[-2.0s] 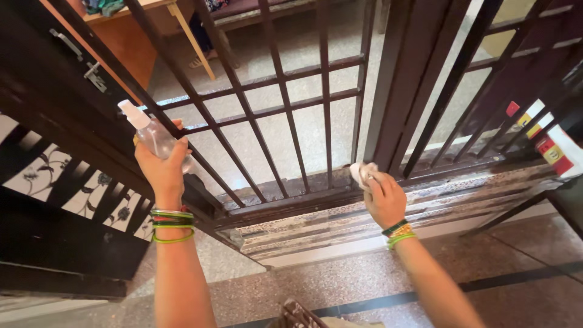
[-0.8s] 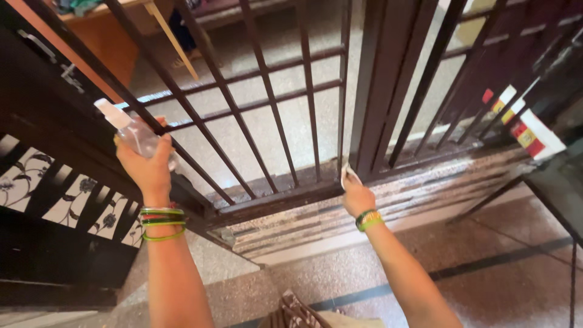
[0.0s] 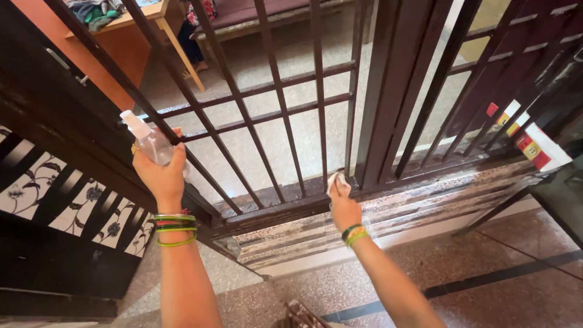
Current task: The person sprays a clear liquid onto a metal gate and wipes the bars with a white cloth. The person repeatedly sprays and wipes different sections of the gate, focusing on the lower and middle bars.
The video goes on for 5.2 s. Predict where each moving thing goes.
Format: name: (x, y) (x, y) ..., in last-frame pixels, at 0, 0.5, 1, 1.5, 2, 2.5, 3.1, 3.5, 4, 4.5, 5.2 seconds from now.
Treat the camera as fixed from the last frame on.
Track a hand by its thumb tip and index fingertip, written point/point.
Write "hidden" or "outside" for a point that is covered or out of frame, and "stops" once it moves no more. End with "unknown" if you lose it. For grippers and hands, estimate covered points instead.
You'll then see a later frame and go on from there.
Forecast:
clear spray bottle: (153, 144) (154, 141) (149, 142) (151, 149) (149, 145) (151, 146) (152, 143) (152, 142) (162, 145) (174, 145) (174, 141)
white cloth: (337, 184) (335, 178) (320, 119) (322, 185) (349, 104) (346, 165) (291, 145) (295, 172) (284, 185) (276, 167) (240, 143)
left hand: (182, 145)/(163, 132) (183, 141)/(164, 128) (178, 143)/(161, 131) (181, 148)/(161, 135) (179, 146)/(162, 135) (181, 146)/(159, 133) (181, 146)/(164, 134) (182, 144)/(165, 131) (189, 147)/(168, 130) (194, 147)/(180, 131) (197, 152)/(184, 128)
right hand: (335, 201)/(331, 184) (336, 195)/(330, 179) (312, 127)/(316, 120) (315, 187)/(322, 174) (339, 115)/(358, 102) (337, 163)/(345, 156) (285, 156)/(296, 135) (290, 174)/(287, 169) (276, 189)/(286, 170) (269, 167)/(268, 168) (231, 152)/(236, 139)

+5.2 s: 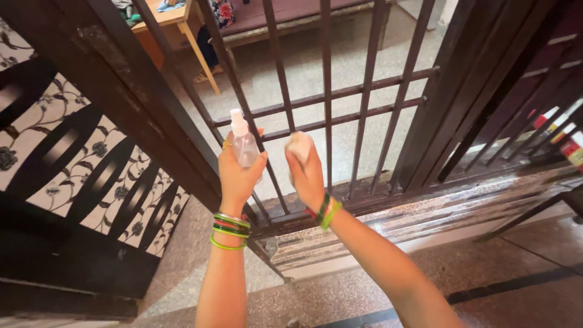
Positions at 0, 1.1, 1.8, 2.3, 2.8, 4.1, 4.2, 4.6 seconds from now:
clear spray bottle: (243, 143) (242, 146) (230, 141) (197, 149) (200, 146) (238, 159) (240, 157) (246, 157)
white cloth: (299, 146) (267, 157) (280, 216) (240, 173) (265, 216) (323, 203) (327, 214) (338, 203)
left hand: (265, 154)/(253, 131) (260, 156)/(247, 127) (247, 153)/(230, 130) (224, 158)/(209, 148) (221, 155)/(210, 145) (254, 167)/(243, 144) (259, 164)/(245, 140) (261, 154)/(247, 140)
right hand: (291, 155)/(294, 142) (258, 163)/(256, 153) (277, 223)/(282, 205) (237, 179)/(229, 168) (271, 222)/(266, 209) (338, 209)/(330, 197) (340, 220)/(331, 208) (348, 214)/(340, 199)

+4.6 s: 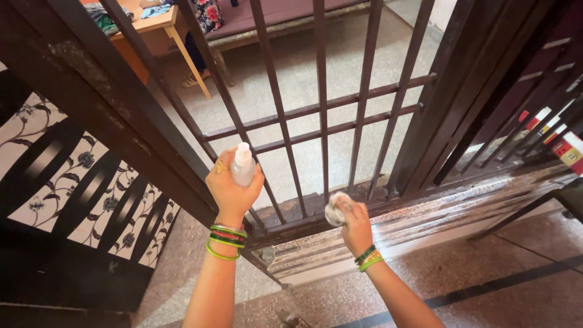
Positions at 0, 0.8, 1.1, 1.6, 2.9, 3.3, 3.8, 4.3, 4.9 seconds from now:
clear spray bottle: (242, 167) (244, 162) (239, 161) (241, 162) (236, 154) stops
white cloth: (336, 209) (401, 217) (338, 218) (318, 212) (367, 196) (282, 227) (360, 190) (274, 214) (334, 209)
right hand: (347, 220)/(338, 205) (387, 227)/(391, 215) (322, 232)/(322, 213) (302, 221)/(314, 233) (365, 213)/(362, 201) (269, 250)/(271, 232) (342, 208)/(357, 188) (261, 235)/(259, 216) (347, 230)/(339, 223)

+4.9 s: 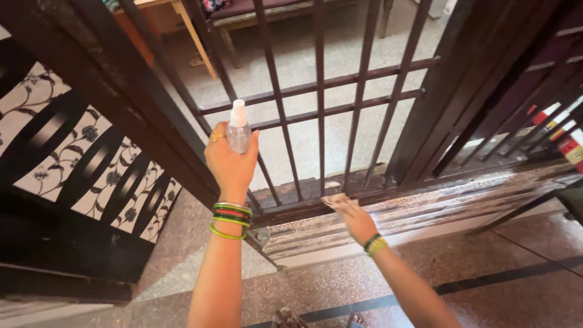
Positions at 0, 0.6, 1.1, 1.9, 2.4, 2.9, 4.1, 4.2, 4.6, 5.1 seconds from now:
clear spray bottle: (239, 130) (230, 132) (218, 129) (218, 128) (211, 128) (215, 133) (220, 137) (220, 136) (218, 132) (224, 133)
white cloth: (333, 194) (382, 173) (388, 182) (411, 183) (381, 170) (378, 178) (380, 179) (387, 185) (377, 124) (354, 187)
left hand: (257, 131)/(234, 125) (252, 131)/(229, 129) (247, 126)/(222, 124) (247, 126)/(222, 122) (242, 127)/(218, 120) (243, 128)/(223, 124) (247, 132)/(226, 129) (247, 133)/(226, 127) (246, 129)/(225, 125) (251, 128)/(229, 129)
right hand: (344, 216)/(337, 208) (383, 200)/(387, 177) (394, 205)/(387, 186) (416, 204)/(417, 191) (388, 188)/(383, 169) (381, 190)/(379, 172) (378, 180)/(387, 174) (379, 189)/(388, 187) (373, 115)/(376, 114) (359, 180)/(359, 176)

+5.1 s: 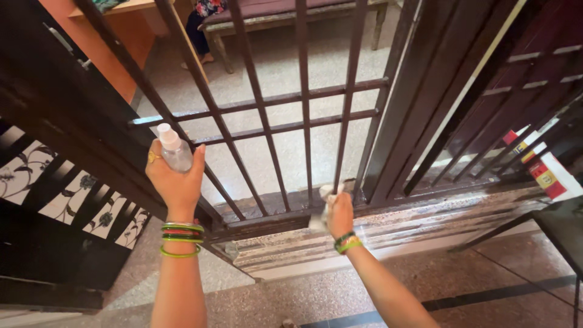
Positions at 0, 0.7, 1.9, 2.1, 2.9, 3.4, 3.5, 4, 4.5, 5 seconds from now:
clear spray bottle: (175, 151) (190, 154) (196, 148) (194, 149) (191, 147) (188, 145) (190, 147) (196, 142) (188, 143) (200, 142)
white cloth: (325, 205) (304, 167) (289, 194) (294, 209) (266, 223) (223, 149) (227, 155) (244, 232) (176, 217) (228, 232)
left hand: (204, 147)/(181, 148) (212, 152)/(188, 143) (211, 158)/(193, 141) (210, 158)/(192, 140) (207, 162)/(190, 141) (206, 162)/(194, 141) (206, 159)/(190, 139) (211, 159)/(196, 138) (204, 161)/(194, 142) (212, 159)/(199, 139)
right hand: (330, 198)/(331, 194) (309, 153)/(313, 140) (295, 183)/(299, 171) (296, 206)/(299, 197) (270, 208)/(272, 197) (217, 166)/(220, 143) (220, 162)/(224, 145) (247, 228)/(253, 215) (194, 167)/(205, 157) (236, 222)/(233, 215)

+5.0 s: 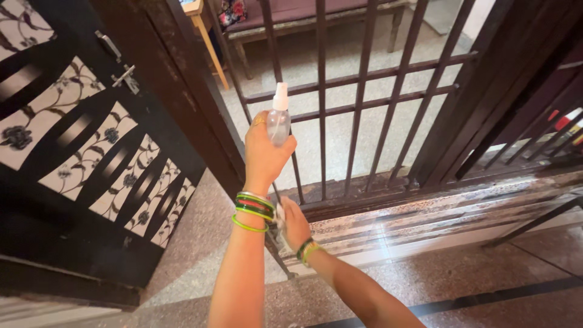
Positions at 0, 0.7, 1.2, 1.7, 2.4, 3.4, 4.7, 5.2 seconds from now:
clear spray bottle: (279, 118) (282, 120) (284, 120) (276, 121) (261, 126) (255, 124) (262, 124) (264, 124)
white cloth: (280, 217) (289, 204) (310, 224) (353, 193) (311, 192) (403, 185) (396, 200) (423, 118)
left hand: (290, 135)/(277, 116) (294, 135)/(280, 116) (294, 134)/(281, 113) (290, 134)/(274, 114) (282, 137)/(260, 119) (278, 131)/(261, 115) (283, 131)/(262, 116) (284, 131)/(266, 117)
right hand: (288, 207)/(283, 201) (291, 215)/(287, 197) (323, 232)/(307, 215) (352, 206)/(352, 195) (301, 218)/(301, 193) (411, 202)/(403, 187) (406, 193)/(398, 187) (442, 104)/(456, 81)

